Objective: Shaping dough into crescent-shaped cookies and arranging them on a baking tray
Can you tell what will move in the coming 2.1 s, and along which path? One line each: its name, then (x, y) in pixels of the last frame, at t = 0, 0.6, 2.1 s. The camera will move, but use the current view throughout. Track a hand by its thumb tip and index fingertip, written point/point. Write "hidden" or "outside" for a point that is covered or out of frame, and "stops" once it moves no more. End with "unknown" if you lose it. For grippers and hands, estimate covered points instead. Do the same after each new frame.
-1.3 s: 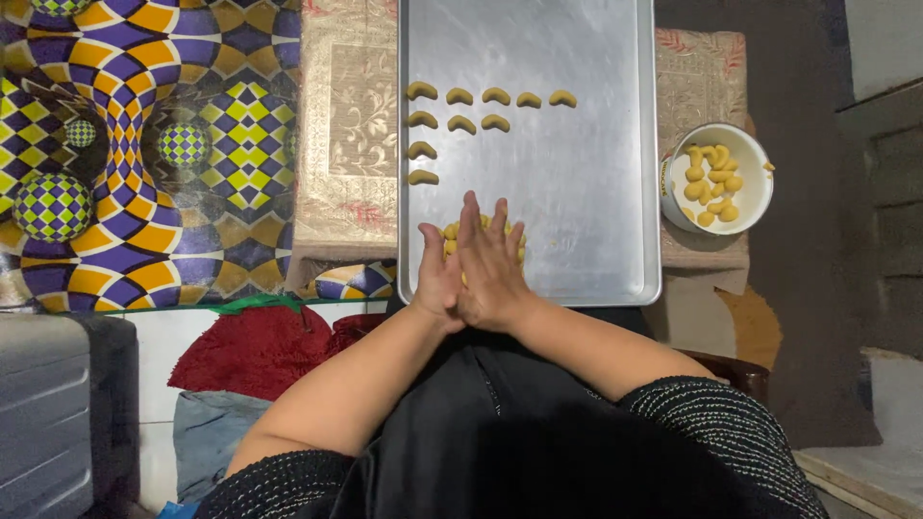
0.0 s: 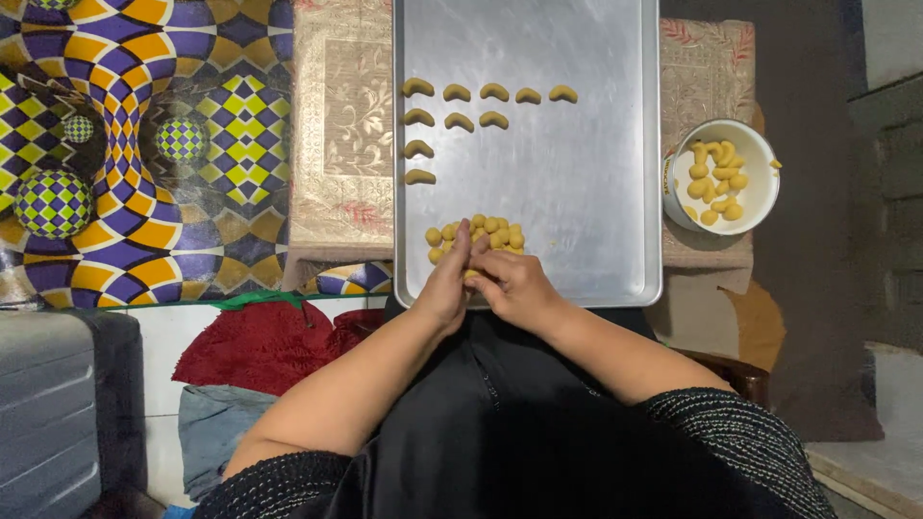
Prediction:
small yellow dough roll: (472, 274) (464, 269) (511, 137)
left hand: (458, 228)/(466, 223) (414, 215)/(470, 225) (456, 226)/(464, 224)
right hand: (465, 278)/(464, 266) (468, 281)/(461, 251) (512, 142)/(517, 129)

